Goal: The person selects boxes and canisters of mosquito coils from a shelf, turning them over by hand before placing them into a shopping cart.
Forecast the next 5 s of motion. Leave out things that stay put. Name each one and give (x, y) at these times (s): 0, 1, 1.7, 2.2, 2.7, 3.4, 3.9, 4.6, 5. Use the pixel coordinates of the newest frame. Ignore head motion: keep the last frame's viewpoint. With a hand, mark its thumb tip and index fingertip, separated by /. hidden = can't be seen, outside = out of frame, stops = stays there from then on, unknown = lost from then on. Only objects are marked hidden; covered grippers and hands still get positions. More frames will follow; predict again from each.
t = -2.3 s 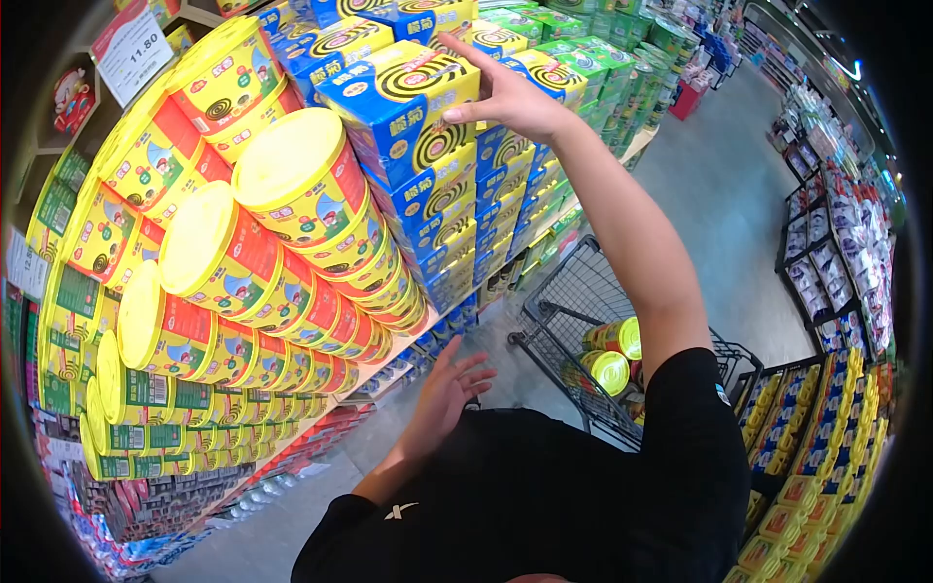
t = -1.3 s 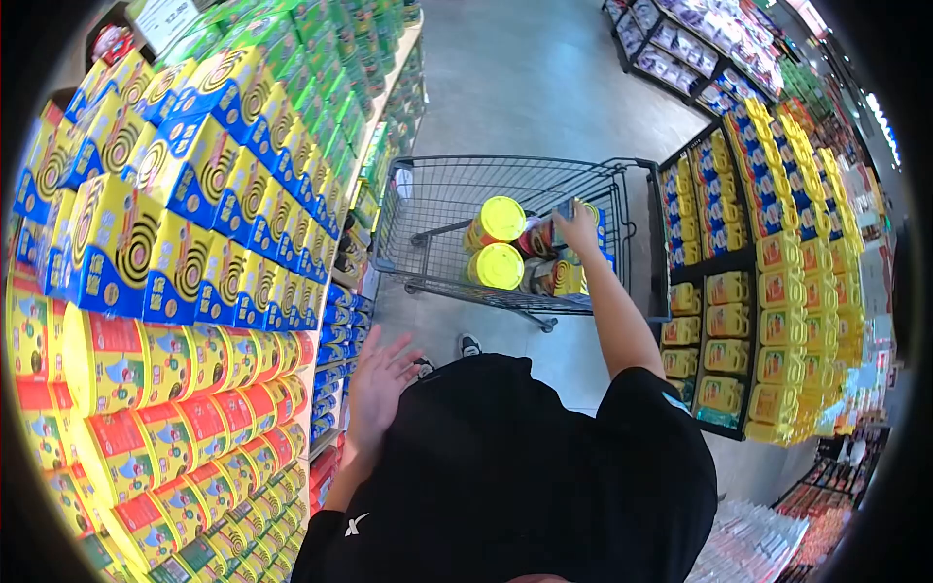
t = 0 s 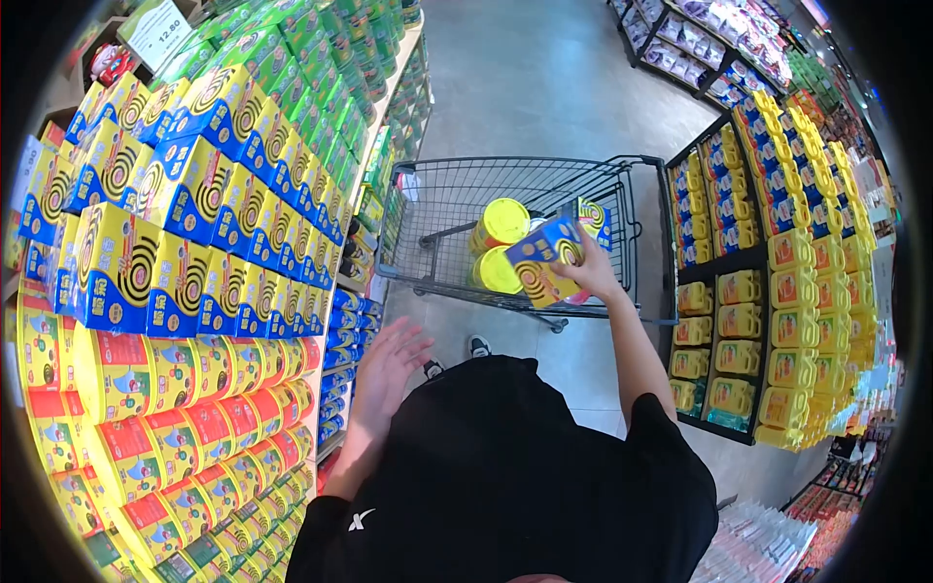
blue and yellow mosquito coil box: (547, 262) (385, 331) (410, 339) (425, 339) (432, 341) (435, 342) (433, 342) (426, 333) (416, 337)
left hand: (391, 337)/(404, 317) (334, 326)/(364, 315) (373, 350)/(365, 330) (386, 356)/(375, 334) (390, 359)/(379, 335) (393, 359)/(383, 338) (391, 358)/(381, 338) (399, 353)/(361, 324) (394, 357)/(358, 322)
right hand: (553, 268)/(575, 225) (398, 323)/(385, 293) (452, 292)/(425, 283) (461, 289)/(431, 284) (461, 293)/(432, 290) (466, 296)/(435, 294) (467, 297)/(434, 293) (443, 300)/(432, 282) (431, 318)/(423, 287)

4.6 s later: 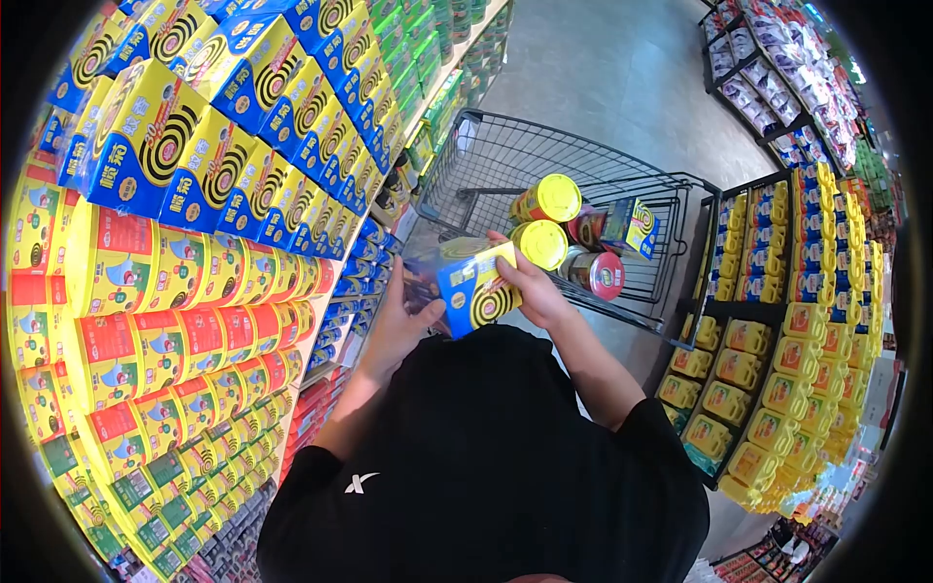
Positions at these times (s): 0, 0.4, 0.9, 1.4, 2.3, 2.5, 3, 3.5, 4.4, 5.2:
blue and yellow mosquito coil box: (469, 287) (459, 288) (456, 285) (435, 186) (198, 25) (198, 22) (193, 22) (196, 21) (211, 23) (211, 23)
blue and yellow mosquito coil box: (631, 226) (631, 226) (631, 226) (631, 226) hidden hidden hidden hidden hidden (645, 213)
left hand: (439, 301)/(400, 259) (433, 304)/(398, 257) (446, 309)/(410, 254) (367, 280)/(319, 247) (306, 307)/(278, 295) (303, 301)/(278, 287) (318, 288)/(295, 269) (323, 304)/(298, 278) (329, 305)/(313, 285) (453, 214)/(431, 201)
right hand: (499, 258)/(488, 237) (485, 273)/(480, 239) (479, 296)/(469, 246) (500, 208)/(496, 148) (216, 11)/outside (217, 11)/outside (213, 45)/outside (208, 41)/outside (345, 1)/outside (617, 229)/(652, 228)

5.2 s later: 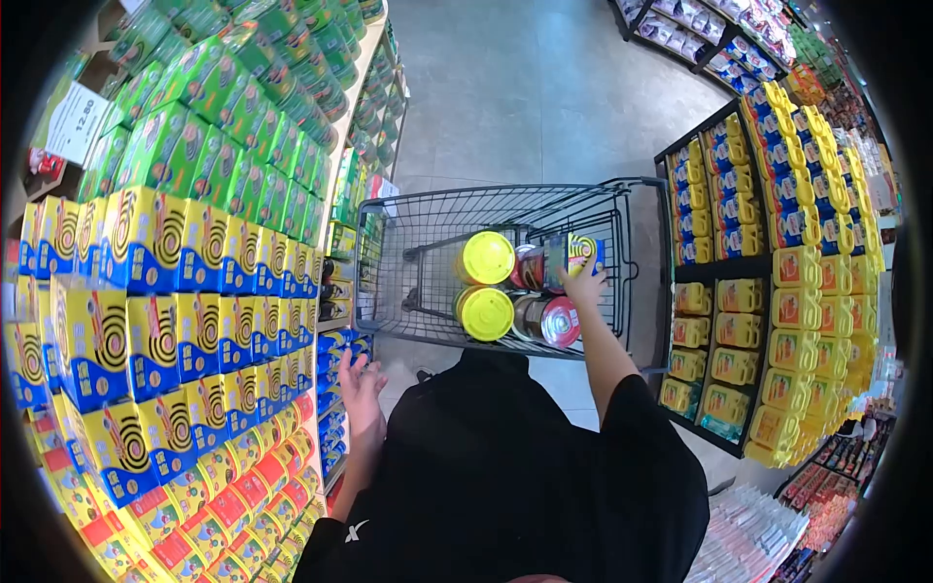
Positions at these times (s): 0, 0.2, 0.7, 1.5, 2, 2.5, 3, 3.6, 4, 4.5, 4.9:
blue and yellow mosquito coil box: (579, 257) (581, 255) (582, 229) (445, 260) (345, 284) (344, 310) (324, 306) (329, 280) (263, 179) (89, 191) (90, 222)
left hand: (369, 366)/(349, 351) (384, 346)/(365, 334) (399, 317)/(379, 303) (416, 278)/(383, 246) (320, 320)/(294, 313) (269, 338)/(294, 313) (273, 332)/(285, 308) (283, 358)/(297, 313) (250, 378)/(245, 346) (271, 391)/(261, 371) (271, 407)/(261, 391)
right hand: (558, 272)/(597, 255) (556, 270)/(597, 249) (570, 242)/(609, 217) (494, 293)/(436, 221) (386, 263)/(375, 230) (360, 229)/(345, 257) (357, 304)/(341, 236) (379, 253)/(364, 234) (324, 154)/(306, 113) (88, 162)/(84, 131) (84, 205)/(77, 182)

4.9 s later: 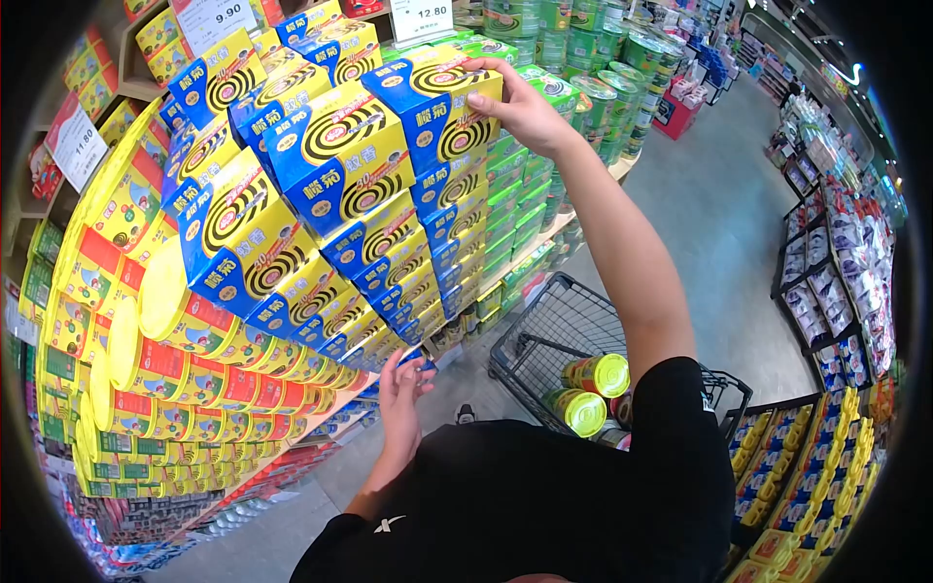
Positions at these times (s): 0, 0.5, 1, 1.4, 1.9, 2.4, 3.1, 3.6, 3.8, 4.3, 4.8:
black wire shopping cart: (595, 372) (595, 372) (595, 372) (595, 372) (595, 372) (618, 392) (619, 391) (615, 399) (605, 414) (565, 458) (530, 505)
left hand: (407, 370)/(401, 350) (406, 368)/(399, 350) (417, 369)/(409, 350) (415, 373)/(407, 356) (437, 374)/(432, 356) (494, 370)/(492, 352) (480, 405)/(470, 388) (458, 432)/(452, 413) (434, 451)/(431, 432) (377, 520)/(385, 502) (390, 560)/(402, 544)
right hand: (469, 98)/(465, 71) (464, 102)/(469, 44) (354, 189)/(307, 133) (350, 179)/(304, 141) (545, 255)/(545, 211) (564, 439)/(574, 433) (568, 440)/(575, 435) (562, 446)/(569, 443) (553, 458)/(562, 453) (521, 499)/(532, 494) (477, 538)/(484, 534)

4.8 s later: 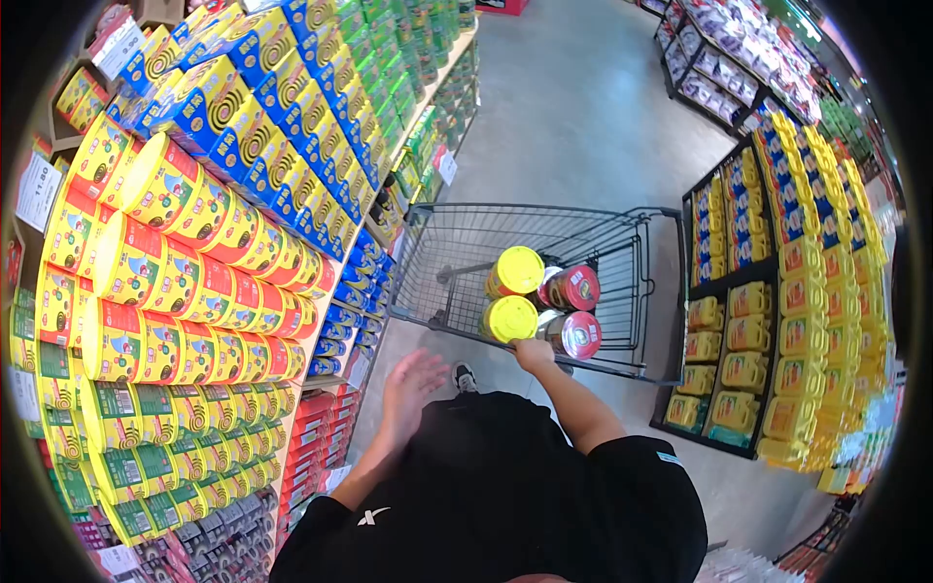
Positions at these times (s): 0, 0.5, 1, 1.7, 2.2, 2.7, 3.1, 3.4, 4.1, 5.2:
black wire shopping cart: (532, 284) (529, 338) (512, 374) (473, 433) (463, 455) (466, 453) (473, 460) (479, 443) stops
pink-lidded mosquito coil canister: (571, 334) (571, 334) (571, 334) (571, 334) (571, 334) (571, 334) (571, 334) (505, 469) (507, 466) (510, 461)
left hand: (423, 372)/(426, 350) (452, 464)/(458, 447) (393, 507)/(390, 510) (326, 541)/(323, 544) (337, 544)/(342, 541) (348, 547)/(347, 549) (356, 549)/(353, 553) (355, 550)/(352, 553) (327, 543)/(323, 545) (318, 536)/(313, 533)
right hand: (509, 351)/(515, 348) (495, 404)/(495, 402) (479, 440)/(478, 433) (445, 489)/(451, 482) (431, 506)/(434, 497) (433, 502)/(439, 496) (453, 500)/(458, 491) (502, 480)/(534, 472) (506, 478)/(530, 474) (520, 477)/(530, 474)

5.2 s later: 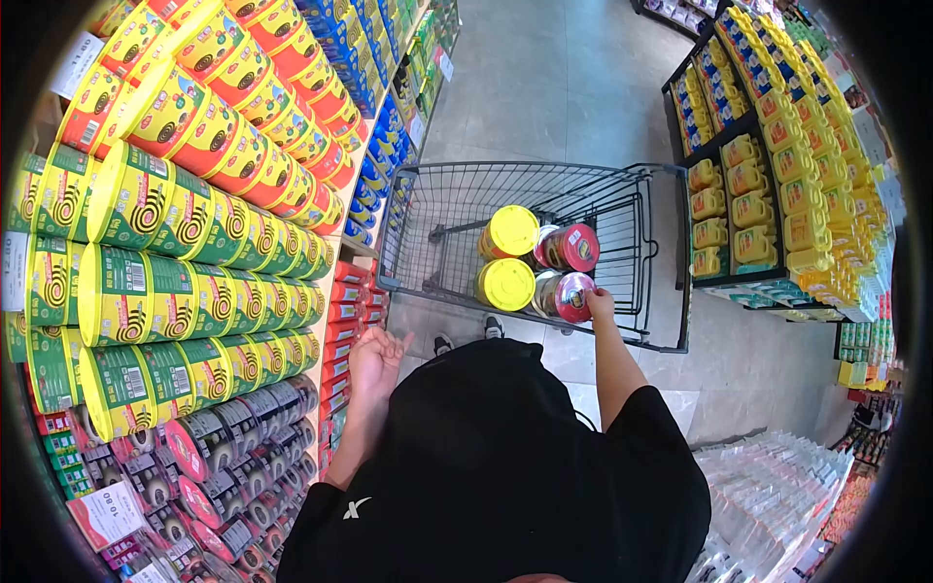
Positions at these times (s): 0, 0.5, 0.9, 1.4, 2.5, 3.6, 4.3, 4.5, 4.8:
left hand: (388, 348)/(381, 344) (389, 348)/(383, 345) (387, 350)/(381, 346) (386, 352)/(385, 334) (387, 345)/(367, 324) (394, 346)/(376, 325) stops
right hand: (585, 290)/(593, 291) (585, 290)/(592, 291) (585, 289)/(591, 291) (585, 290)/(592, 291) (584, 286)/(581, 292) (581, 280)/(580, 293) (584, 275)/(573, 282) (583, 277)/(572, 283) (582, 277)/(576, 290)

